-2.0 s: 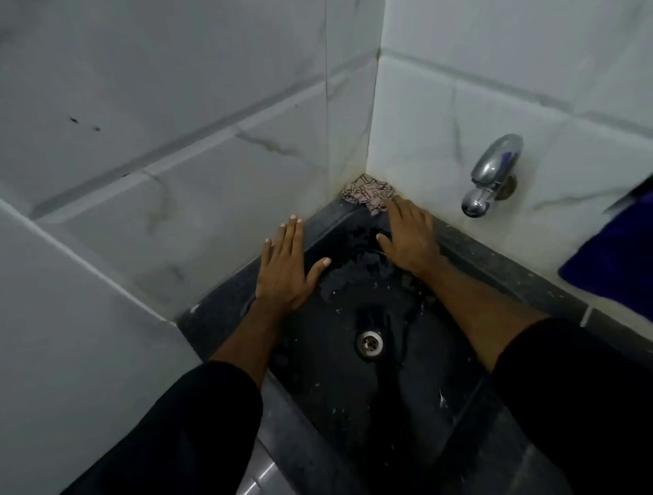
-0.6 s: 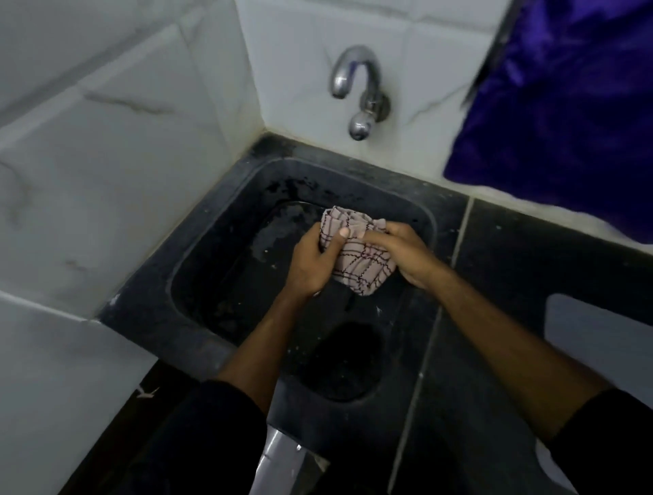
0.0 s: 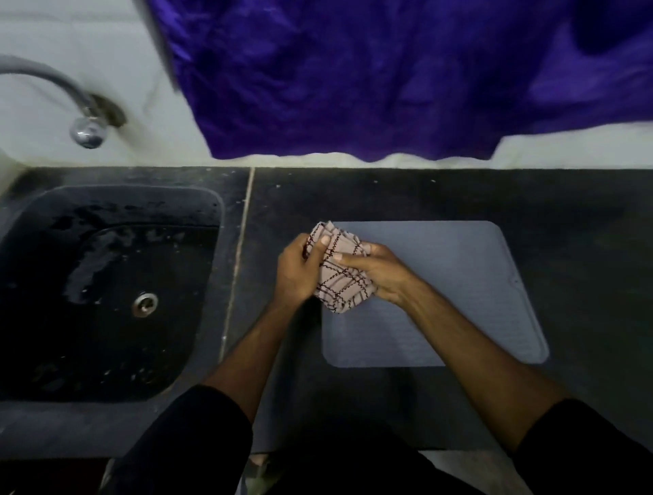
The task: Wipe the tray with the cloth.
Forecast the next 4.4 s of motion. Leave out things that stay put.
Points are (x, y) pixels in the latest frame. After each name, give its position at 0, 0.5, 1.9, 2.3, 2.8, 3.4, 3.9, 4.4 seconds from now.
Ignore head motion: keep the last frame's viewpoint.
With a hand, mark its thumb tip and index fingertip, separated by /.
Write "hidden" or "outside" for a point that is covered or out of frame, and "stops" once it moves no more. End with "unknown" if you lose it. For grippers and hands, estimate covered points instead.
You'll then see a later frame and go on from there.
checkered beige cloth: (340, 268) (487, 253) (449, 244) (452, 237) (471, 233) (465, 231) (432, 238) (418, 240)
left hand: (324, 237)/(326, 245) (448, 320)/(429, 265) (440, 337)/(432, 268) stops
right hand: (333, 262)/(330, 255) (489, 253)/(490, 241) (453, 254)/(444, 235) (458, 247)/(450, 229) (476, 239)/(472, 225) (465, 233)/(465, 228) (441, 242)/(430, 226) (426, 242)/(411, 229)

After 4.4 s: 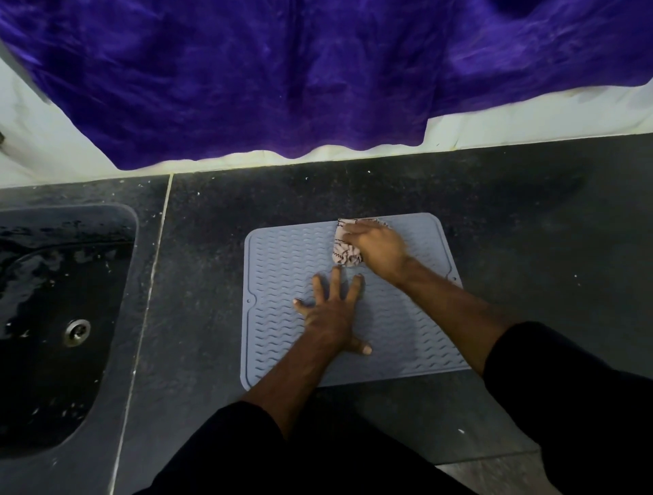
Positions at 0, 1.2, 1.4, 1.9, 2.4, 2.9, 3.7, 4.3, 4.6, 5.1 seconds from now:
checkered beige cloth: (349, 243) (328, 237) (332, 243) (342, 245) (328, 247) (295, 254) (301, 253) (299, 250) (281, 254) (290, 251)
left hand: (367, 352)/(360, 275) (366, 353)/(358, 275) (367, 350)/(358, 272) (367, 352)/(359, 275) (367, 348)/(356, 275) (333, 353)/(316, 279) stops
right hand: (358, 244)/(343, 230) (340, 241)/(322, 224) (338, 245)/(320, 229) (348, 244)/(334, 228) (340, 246)/(316, 235) (298, 253)/(282, 242) (311, 256)/(290, 243) (307, 255)/(292, 237) (284, 255)/(269, 241) (300, 255)/(281, 237)

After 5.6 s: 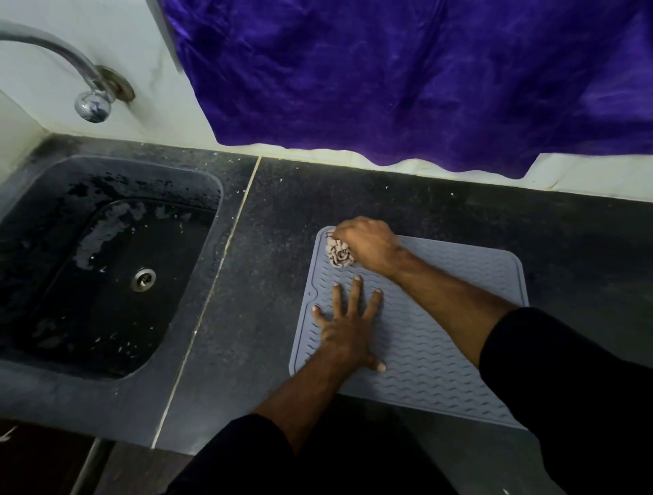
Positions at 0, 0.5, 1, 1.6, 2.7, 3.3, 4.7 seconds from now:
checkered beige cloth: (340, 249) (331, 243) (331, 249) (343, 267) (359, 280) (372, 280) (412, 286)
left hand: (380, 370)/(379, 289) (380, 370)/(379, 289) (381, 370)/(378, 290) (382, 368)/(378, 289) (384, 368)/(383, 300) stops
right hand: (351, 250)/(335, 231) (347, 249)/(323, 227) (349, 250)/(322, 235) (343, 260)/(332, 247) (370, 275)/(361, 264) (385, 280)/(363, 261) (421, 294)/(405, 270)

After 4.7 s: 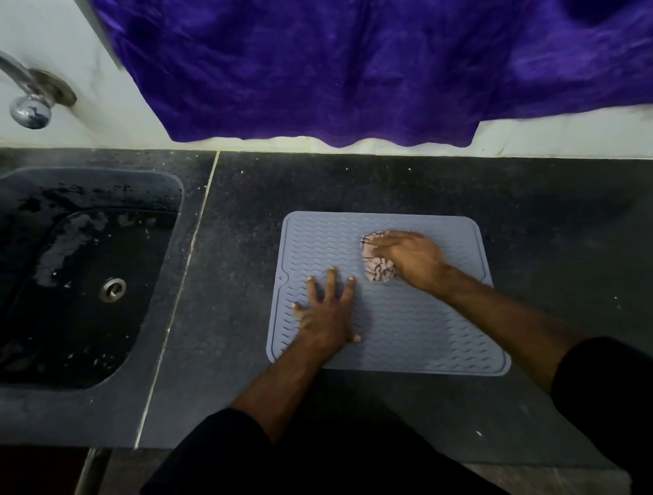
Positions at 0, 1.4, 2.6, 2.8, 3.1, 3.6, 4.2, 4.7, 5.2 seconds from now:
checkered beige cloth: (379, 258) (417, 257) (417, 261) (433, 267) (435, 266) (445, 266) (475, 260) (461, 263) (454, 273)
left hand: (359, 341)/(354, 276) (358, 340)/(354, 275) (394, 345)/(399, 275) stops
right hand: (387, 265)/(370, 244) (423, 262)/(412, 239) (425, 267)/(409, 244) (438, 272)/(427, 250) (447, 278)/(429, 254) (452, 278)/(439, 252) (478, 266)/(473, 242) (469, 269)/(461, 247) (461, 290)/(452, 266)

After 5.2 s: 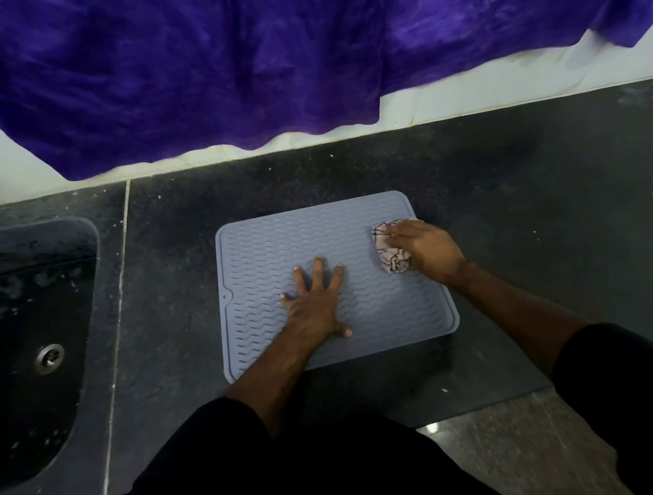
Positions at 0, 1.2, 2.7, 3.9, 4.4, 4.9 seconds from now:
checkered beige cloth: (393, 248) (395, 255) (392, 255) (376, 259) (359, 258) (357, 260)
left hand: (350, 336)/(341, 265) (350, 335)/(342, 264) (350, 336)/(341, 266) (349, 333)/(343, 279) (348, 333)/(346, 285) (348, 334)/(346, 287)
right hand: (403, 262)/(389, 241) (401, 262)/(389, 240) (396, 261)/(385, 241) (386, 271)/(370, 245) (367, 262)/(351, 243) (363, 262)/(348, 248)

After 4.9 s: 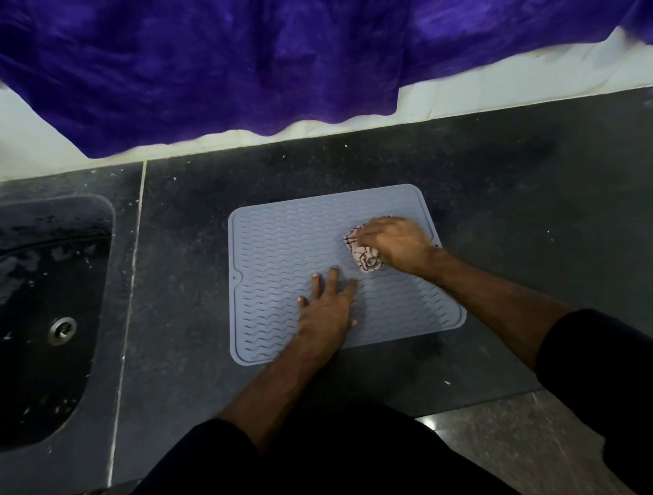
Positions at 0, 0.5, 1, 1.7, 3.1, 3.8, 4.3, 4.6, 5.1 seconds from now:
checkered beige cloth: (365, 249) (366, 253) (360, 249) (357, 253) (325, 265) (350, 259) (290, 274) (312, 269) (309, 268)
left hand: (353, 322)/(353, 276) (352, 322)/(353, 274) (353, 323)/(354, 274) (353, 322)/(351, 274) (338, 335)/(333, 286) (339, 336)/(333, 285) (307, 343)/(302, 291) stops
right hand: (372, 252)/(357, 237) (375, 255)/(358, 237) (370, 255)/(350, 234) (358, 254)/(344, 239) (331, 268)/(310, 253) (363, 264)/(337, 249) (298, 277)/(274, 262) (322, 273)/(296, 257) (319, 269)/(293, 253)

